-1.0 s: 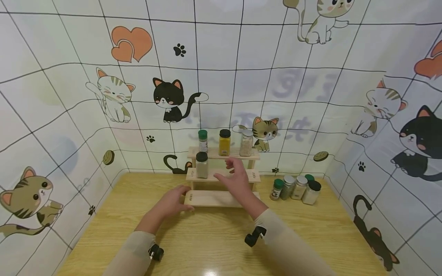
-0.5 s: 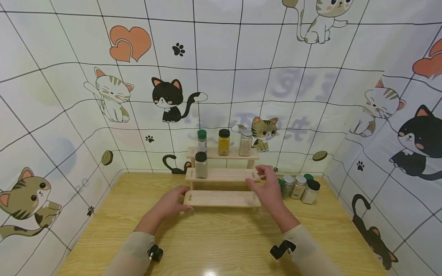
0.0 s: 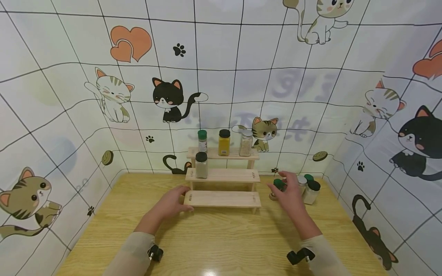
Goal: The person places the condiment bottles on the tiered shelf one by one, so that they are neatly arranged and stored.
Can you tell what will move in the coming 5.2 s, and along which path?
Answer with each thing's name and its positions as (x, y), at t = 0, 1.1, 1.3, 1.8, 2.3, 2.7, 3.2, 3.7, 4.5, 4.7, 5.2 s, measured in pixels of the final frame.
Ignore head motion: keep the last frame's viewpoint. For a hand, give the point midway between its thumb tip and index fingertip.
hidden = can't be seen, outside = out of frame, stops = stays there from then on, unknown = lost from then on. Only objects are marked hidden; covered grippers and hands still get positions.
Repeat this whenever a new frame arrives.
green-capped spice bottle: (278, 188) (273, 192) (272, 192) (271, 193) (272, 187) (268, 179) (252, 165) (234, 162) (225, 165) stops
right hand: (276, 179) (273, 189) (274, 189) (272, 189) (273, 182) (270, 173) (253, 159) (236, 157) (225, 160) stops

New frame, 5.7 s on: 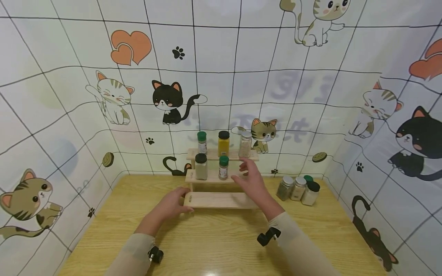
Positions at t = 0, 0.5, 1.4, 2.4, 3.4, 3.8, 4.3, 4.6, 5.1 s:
black-capped jar of white powder: (311, 193) (311, 193) hidden (311, 192) (311, 196) (311, 192) (292, 181) (280, 174) (261, 168)
right hand: (238, 167) (256, 172) (299, 178) (314, 188) (315, 191) (314, 187) (296, 177) (282, 170) (262, 164)

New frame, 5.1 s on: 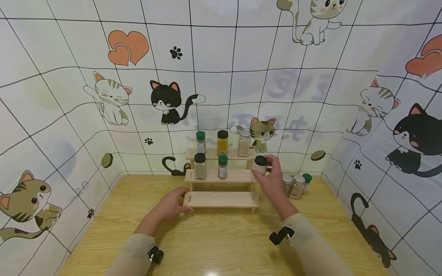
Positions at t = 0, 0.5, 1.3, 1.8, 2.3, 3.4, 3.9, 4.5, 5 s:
black-capped jar of white powder: (260, 167) (249, 165) (243, 165) stops
green-capped spice bottle: (306, 182) (306, 182) (306, 182) (306, 182) (306, 182) (306, 182) (307, 182) (308, 183) (315, 183)
right hand: (261, 163) (249, 160) (244, 161) (245, 161) (260, 165) (316, 170) (313, 174) (310, 177) (319, 175)

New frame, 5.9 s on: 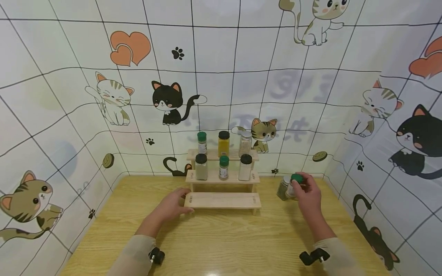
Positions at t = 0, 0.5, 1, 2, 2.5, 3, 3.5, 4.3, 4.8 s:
green-capped spice bottle: (294, 186) (271, 185) (248, 184) (208, 188) (199, 192) stops
right hand: (297, 177) (272, 178) (249, 177) (208, 182) (200, 186) (199, 187) (204, 188) (244, 196) (269, 192)

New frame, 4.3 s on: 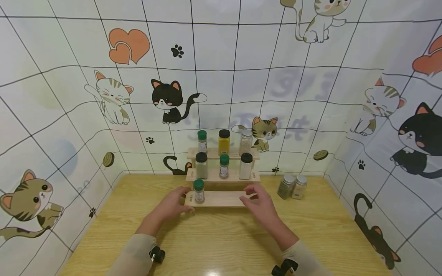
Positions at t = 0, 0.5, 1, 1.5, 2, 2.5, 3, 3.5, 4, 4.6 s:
silver-capped jar of beige spice: (299, 187) (299, 187) (299, 187) (299, 187) (299, 188) (300, 187) (301, 193) (291, 191) (269, 189) (241, 191)
right hand: (245, 195) (270, 191) (293, 186) (306, 180) (305, 179) (302, 179) (304, 184) (293, 184) (270, 182) (241, 183)

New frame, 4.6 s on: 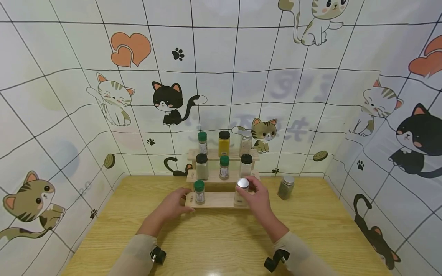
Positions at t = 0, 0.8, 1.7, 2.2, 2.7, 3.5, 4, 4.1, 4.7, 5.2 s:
silver-capped jar of beige spice: (241, 191) (224, 191) stops
right hand: (242, 184) (223, 183) (223, 184) (226, 187) (243, 187) (287, 179) (292, 178) (292, 178) (288, 179) (284, 181)

